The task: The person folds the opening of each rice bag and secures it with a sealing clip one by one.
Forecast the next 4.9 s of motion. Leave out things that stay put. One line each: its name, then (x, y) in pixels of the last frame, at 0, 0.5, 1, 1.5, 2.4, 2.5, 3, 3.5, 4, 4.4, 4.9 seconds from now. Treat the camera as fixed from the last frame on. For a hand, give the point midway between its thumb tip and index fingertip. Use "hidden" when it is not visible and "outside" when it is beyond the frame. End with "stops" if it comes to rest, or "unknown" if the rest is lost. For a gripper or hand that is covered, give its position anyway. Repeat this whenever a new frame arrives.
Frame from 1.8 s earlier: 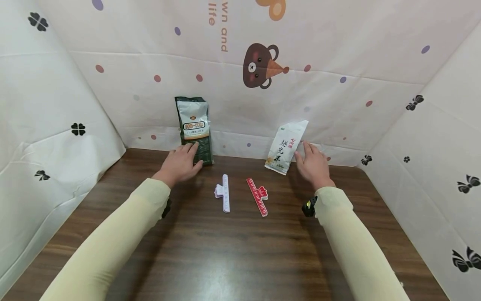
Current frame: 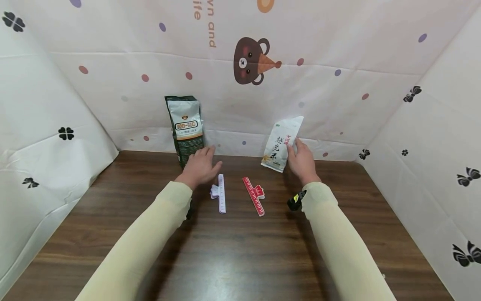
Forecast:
white rice bag: (281, 145) (281, 145) (281, 145) (280, 146) (276, 148) (275, 148) (271, 152) (268, 150) (262, 151) (255, 154) (249, 165)
left hand: (218, 154) (228, 150) (235, 149) (241, 149) (256, 144) (256, 143) (264, 142) (262, 139) (258, 137) (252, 138) (245, 148)
right hand: (295, 140) (296, 136) (299, 137) (296, 141) (291, 140) (291, 140) (285, 141) (284, 135) (274, 128) (268, 133) (260, 143)

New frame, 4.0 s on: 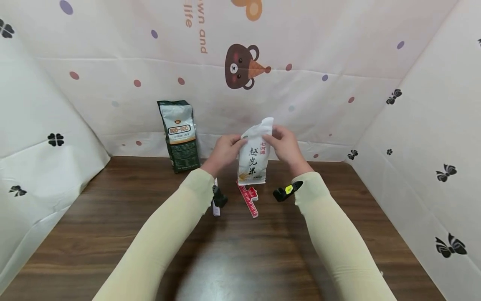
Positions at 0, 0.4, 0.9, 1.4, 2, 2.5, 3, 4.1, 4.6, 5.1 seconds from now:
white rice bag: (254, 153) (248, 156) (241, 167) (238, 180) (236, 192) stops
left hand: (249, 139) (244, 141) (237, 151) (231, 165) (228, 177) (232, 180) (235, 172) (230, 178) (232, 175) (236, 176)
right hand: (265, 131) (259, 135) (252, 145) (247, 159) (245, 173) (247, 172) (242, 167) (243, 168) (244, 170) (240, 168)

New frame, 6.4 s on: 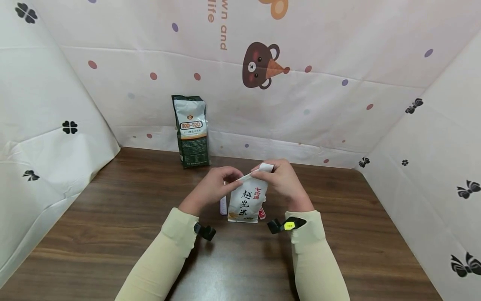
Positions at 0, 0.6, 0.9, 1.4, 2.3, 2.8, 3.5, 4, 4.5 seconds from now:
lavender sealing clip: (223, 201) (223, 201) (223, 201) (223, 201) (223, 201) (223, 201) (223, 201) (222, 193) (214, 194)
left hand: (244, 182) (244, 182) (245, 182) (240, 180) (227, 178) (222, 181) (217, 187) stops

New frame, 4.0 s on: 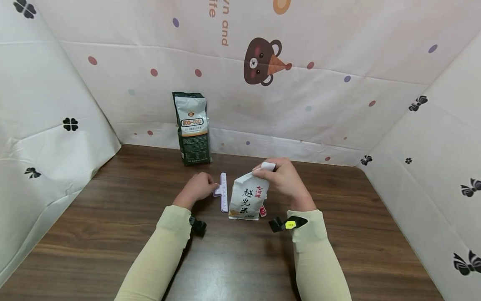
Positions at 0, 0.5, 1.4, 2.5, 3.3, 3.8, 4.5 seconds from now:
lavender sealing clip: (223, 191) (216, 192) (219, 190) (219, 178) (219, 179) (218, 184) (217, 188)
left hand: (216, 189) (215, 185) (221, 185) (216, 171) (214, 173) (213, 178) (213, 182)

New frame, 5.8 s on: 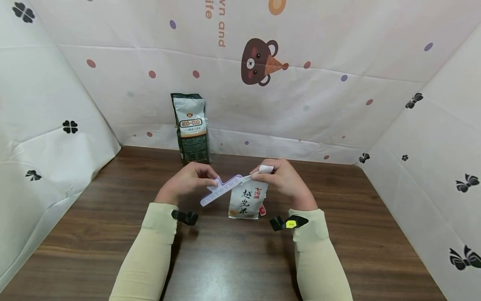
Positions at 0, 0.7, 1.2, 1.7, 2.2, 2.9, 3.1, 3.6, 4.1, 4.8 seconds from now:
lavender sealing clip: (221, 189) (223, 188) (225, 187) (228, 186) (230, 186) (231, 185) (231, 185) stops
left hand: (218, 184) (220, 183) (222, 181) (225, 181) (226, 181) (228, 179) (229, 179) stops
right hand: (253, 178) (258, 178) (258, 179) (258, 179) (257, 180) (258, 180) (259, 180) (261, 182) stops

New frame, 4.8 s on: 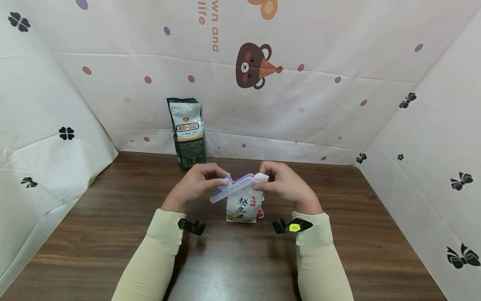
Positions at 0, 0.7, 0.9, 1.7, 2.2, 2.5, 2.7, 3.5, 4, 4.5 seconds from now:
lavender sealing clip: (232, 187) (234, 186) (236, 185) (238, 184) (239, 183) (240, 182) (240, 182) (240, 181) (240, 180) (238, 177)
left hand: (228, 181) (232, 180) (233, 179) (235, 178) (236, 182) (237, 189) (237, 191) (235, 194) (235, 193) (233, 190)

